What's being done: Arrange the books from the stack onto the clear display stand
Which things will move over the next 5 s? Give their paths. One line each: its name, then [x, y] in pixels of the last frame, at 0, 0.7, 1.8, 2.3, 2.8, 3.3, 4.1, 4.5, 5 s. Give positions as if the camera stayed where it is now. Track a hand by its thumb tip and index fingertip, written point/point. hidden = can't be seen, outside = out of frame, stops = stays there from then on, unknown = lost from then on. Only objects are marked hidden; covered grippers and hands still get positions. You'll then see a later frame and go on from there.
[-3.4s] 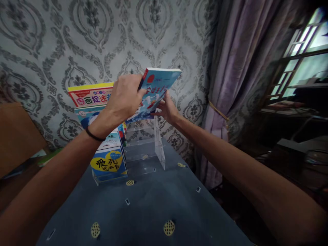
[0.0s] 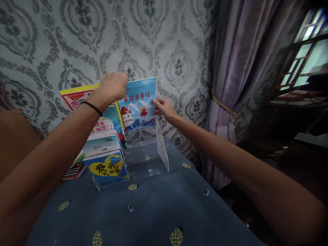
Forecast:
left hand: [128, 92]/[128, 87] [121, 88]/[126, 87] [120, 85]/[127, 83] [119, 89]/[128, 85] unknown
right hand: [149, 97]/[153, 105] [149, 99]/[153, 107] [148, 103]/[152, 106] [147, 104]/[151, 107] [148, 103]/[151, 106] [147, 104]/[150, 104] [148, 106]/[150, 105] [150, 106]/[151, 105] [154, 105]/[153, 105]

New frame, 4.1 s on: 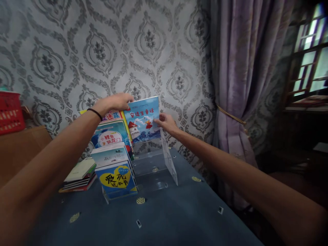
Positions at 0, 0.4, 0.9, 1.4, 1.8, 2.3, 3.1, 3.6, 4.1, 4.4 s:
cream and green paperback: [80, 170] [80, 170] [80, 170] [80, 170] [80, 170] [69, 173] outside outside outside outside
left hand: [126, 109]/[131, 107] [128, 109]/[132, 107] [129, 110]/[132, 107] [88, 104]/[90, 95] [74, 169]/[71, 166] [74, 181]/[82, 174] outside [75, 235]/[82, 221] [63, 239]/[72, 229] [60, 241]/[72, 235]
right hand: [153, 120]/[154, 119] [154, 120]/[155, 120] [158, 120]/[157, 119] [160, 159]/[158, 162] [133, 230]/[136, 236] [118, 231]/[124, 241] [117, 243]/outside outside outside outside

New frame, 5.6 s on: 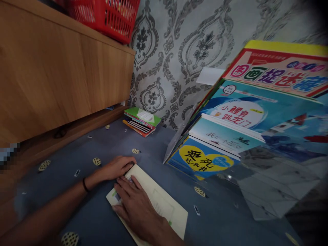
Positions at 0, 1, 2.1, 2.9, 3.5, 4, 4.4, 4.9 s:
cream and green paperback: [148, 207] [147, 220] [149, 222] [149, 222] [152, 217] stops
left hand: [132, 165]/[135, 167] [112, 201]/[118, 199] [122, 192]/[129, 185] [130, 182]/[141, 173] [131, 180]/[146, 175] [132, 180]/[146, 176] [139, 182]/[149, 178] [150, 193]/[164, 196]
right hand: [110, 209]/[112, 185] [122, 192]/[123, 175] [151, 174]/[146, 169] [133, 194]/[139, 175] [136, 203]/[146, 180] [145, 211]/[153, 187] [162, 221]/[164, 197] [194, 221]/[181, 203]

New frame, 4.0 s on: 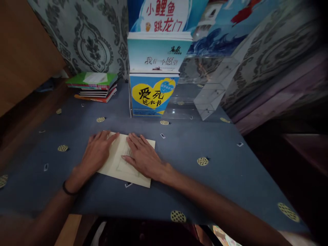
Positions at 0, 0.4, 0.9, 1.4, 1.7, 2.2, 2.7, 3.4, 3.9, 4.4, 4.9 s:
left hand: [103, 142]/[117, 134] [109, 141]/[121, 134] [122, 144]/[137, 139] [133, 143]/[150, 140] [137, 144]/[155, 142] [140, 148]/[155, 146] [135, 157]/[153, 154] [132, 167]/[153, 164] [129, 181]/[152, 176] [134, 190]/[151, 184] [128, 183]/[132, 161]
right hand: [121, 157]/[126, 138] [136, 155]/[136, 139] [157, 142]/[148, 137] [162, 139]/[153, 133] [163, 138]/[154, 132] [162, 139]/[153, 133] [160, 141]/[151, 139] [159, 144]/[150, 140] [158, 145]/[150, 141] [157, 146]/[150, 142] [153, 153]/[147, 148]

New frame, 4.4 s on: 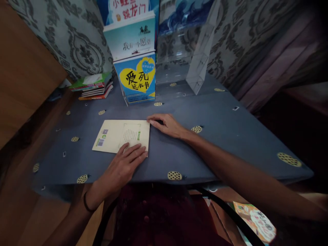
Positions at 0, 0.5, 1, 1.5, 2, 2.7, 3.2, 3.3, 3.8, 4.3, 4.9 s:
cream and green paperback: [122, 137] [122, 140] [114, 134] [123, 124] [145, 141] stops
left hand: [135, 160]/[148, 153] [131, 158]/[131, 139] [113, 134]/[115, 139] [85, 106]/[100, 110] [104, 134]/[107, 141] [108, 147]/[115, 145] [112, 144]/[117, 138] [112, 144]/[117, 138] [113, 142]/[118, 139] [124, 129]/[128, 127] [131, 120]/[135, 116]
right hand: [150, 121]/[145, 121] [148, 128]/[143, 126] [151, 121]/[144, 127] [141, 136]/[134, 130] [153, 124]/[153, 123] [114, 146]/[105, 141] [116, 141]/[111, 134] [116, 141]/[112, 133] [120, 133]/[120, 123] [131, 123]/[124, 117] [161, 126]/[153, 123]

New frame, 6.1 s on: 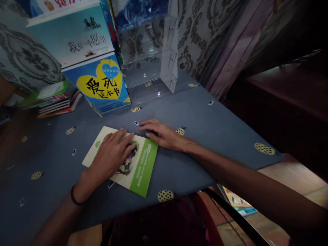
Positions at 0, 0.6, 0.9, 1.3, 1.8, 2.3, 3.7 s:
cream and green paperback: [121, 159] [121, 157] [121, 156] [122, 155] [120, 159] [119, 161] [114, 153]
left hand: [134, 145]/[135, 135] [153, 154]/[154, 142] [153, 157]/[158, 145] [156, 181]/[160, 163] [104, 190]/[100, 169] [96, 177]/[87, 158] [95, 157]/[95, 153]
right hand: [146, 134]/[136, 131] [149, 125]/[140, 125] [148, 127]/[140, 126] [145, 134]/[139, 130] [119, 146]/[115, 135] [119, 149]/[116, 139] unknown

